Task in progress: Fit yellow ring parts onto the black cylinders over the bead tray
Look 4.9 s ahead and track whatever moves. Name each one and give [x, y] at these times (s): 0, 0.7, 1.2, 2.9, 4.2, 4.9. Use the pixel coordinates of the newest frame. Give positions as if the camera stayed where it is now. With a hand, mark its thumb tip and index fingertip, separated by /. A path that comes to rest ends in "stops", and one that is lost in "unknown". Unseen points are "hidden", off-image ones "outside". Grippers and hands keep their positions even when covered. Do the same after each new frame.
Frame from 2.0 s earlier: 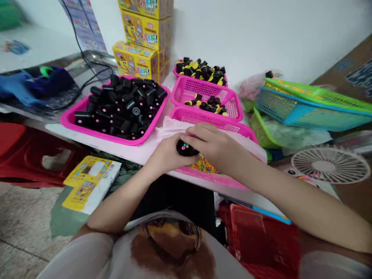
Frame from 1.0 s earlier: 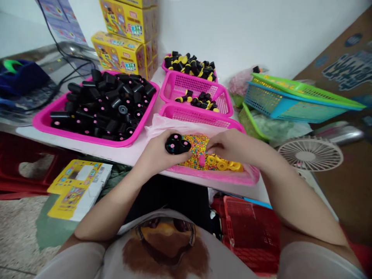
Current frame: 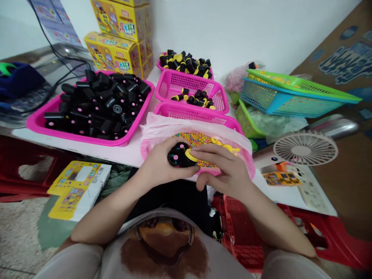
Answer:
bunch of black cylinders: [180, 155] [183, 154] [182, 153] [175, 148] [178, 167] [186, 181]
yellow ring part: hidden hidden hidden hidden [196, 161] [202, 173]
left hand: [197, 166]/[191, 147] [198, 167]/[195, 151] [193, 167]/[194, 150] [187, 152]/[185, 139] [199, 173]/[194, 140] [213, 179]/[189, 137]
right hand: [191, 176]/[185, 156] [199, 163]/[186, 152] [190, 168]/[184, 150] [228, 79]/[224, 77] [206, 172]/[201, 166] [199, 182]/[199, 169]

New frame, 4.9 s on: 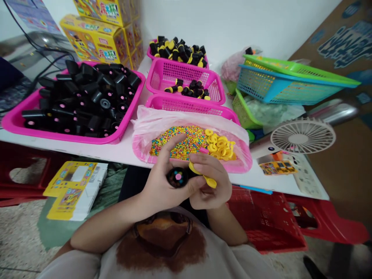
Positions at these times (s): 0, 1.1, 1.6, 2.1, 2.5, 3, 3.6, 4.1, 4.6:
bunch of black cylinders: [180, 177] [152, 162] [165, 166] [165, 165] [181, 164] [177, 180] [178, 183] [171, 182] [165, 180]
yellow ring part: [196, 168] [206, 88] hidden hidden hidden hidden hidden hidden hidden
yellow ring part: hidden hidden hidden [212, 134] [195, 159] [181, 169] [180, 175] [182, 194] [172, 181]
left hand: [208, 174]/[183, 131] [174, 157]/[173, 145] [182, 167]/[176, 151] [179, 165]/[175, 146] [188, 171]/[181, 152] [176, 167]/[174, 154] [174, 161]/[179, 153] [182, 195]/[189, 196] [170, 186]/[179, 182]
right hand: [194, 178]/[193, 165] [201, 86]/[198, 83] [209, 143]/[208, 143] [213, 136]/[216, 131] [207, 163]/[194, 146] [172, 195]/[174, 166] [179, 194]/[179, 170] [183, 196]/[164, 165] [174, 196]/[153, 165]

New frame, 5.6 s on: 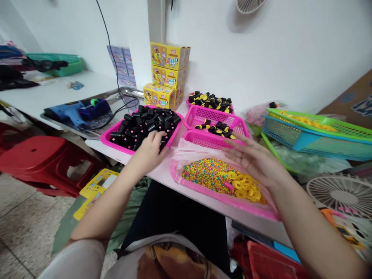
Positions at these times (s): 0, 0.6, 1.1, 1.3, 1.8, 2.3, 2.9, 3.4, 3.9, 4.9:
bunch of black cylinders: hidden hidden hidden hidden [197, 180] [216, 194] [219, 192] [212, 204] [205, 190] [195, 170]
left hand: [166, 147]/[167, 135] [163, 149]/[173, 131] [168, 142]/[170, 136] [167, 140]/[168, 135] [195, 194]/[203, 184] [208, 197]/[234, 160] [216, 202]/[221, 176] [221, 227]/[224, 191] unknown
right hand: [234, 145]/[232, 134] [232, 183]/[225, 178] [228, 184]/[221, 182] [229, 183]/[221, 183] [203, 182]/[197, 160] [214, 192]/[213, 192] [222, 196]/[225, 187] [218, 216]/[216, 171] [237, 186]/[226, 190] unknown

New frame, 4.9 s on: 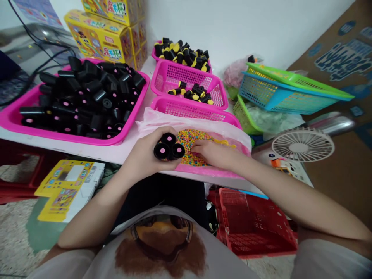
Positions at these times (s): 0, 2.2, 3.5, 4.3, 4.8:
bunch of black cylinders: [169, 148] [171, 141] stops
left hand: [177, 157]/[176, 137] [180, 150]/[176, 131] [181, 155]/[180, 134] stops

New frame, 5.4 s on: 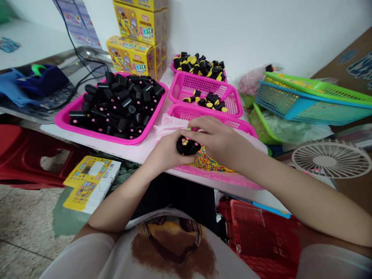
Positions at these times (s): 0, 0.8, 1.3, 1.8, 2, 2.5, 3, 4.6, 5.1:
bunch of black cylinders: [188, 145] [188, 147] [195, 154] [195, 156] [192, 153] [192, 157] [194, 157] [188, 151] [190, 155]
small pink scoop: [208, 149] [213, 160] [213, 160] [213, 160] [213, 160] [213, 160] [213, 160] [213, 160] hidden
yellow ring part: hidden hidden [230, 151] [207, 159] [204, 154] [201, 160] [203, 156] hidden hidden
left hand: [195, 155]/[193, 138] [193, 158]/[192, 141] [202, 165]/[201, 145] [205, 168]/[204, 146] [204, 167]/[203, 145] [202, 172]/[204, 152] [205, 169]/[204, 150] [204, 157]/[193, 143] [211, 164]/[203, 147]
right hand: [200, 136]/[180, 139] [222, 157]/[226, 162] [236, 147]/[227, 148] [211, 156]/[203, 155] [200, 178]/[202, 148] [200, 173]/[194, 154] [199, 168]/[197, 155] unknown

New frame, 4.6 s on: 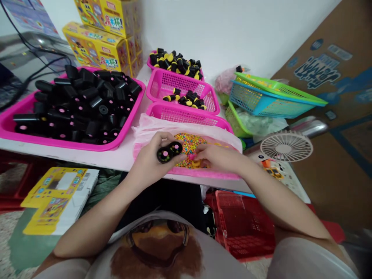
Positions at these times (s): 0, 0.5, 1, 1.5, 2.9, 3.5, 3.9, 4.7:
bunch of black cylinders: [169, 152] [171, 156] [169, 157] [170, 161] [173, 160] [174, 161] [171, 155] [174, 159]
yellow ring part: hidden [189, 149] [183, 151] [180, 157] [187, 157] [187, 161] [186, 151] [186, 156]
left hand: [185, 156]/[174, 143] [192, 162]/[183, 146] [188, 162]/[175, 138] [187, 166]/[166, 151] [189, 166]/[165, 152] [193, 167]/[168, 153] [189, 162]/[163, 148] [192, 166]/[165, 150]

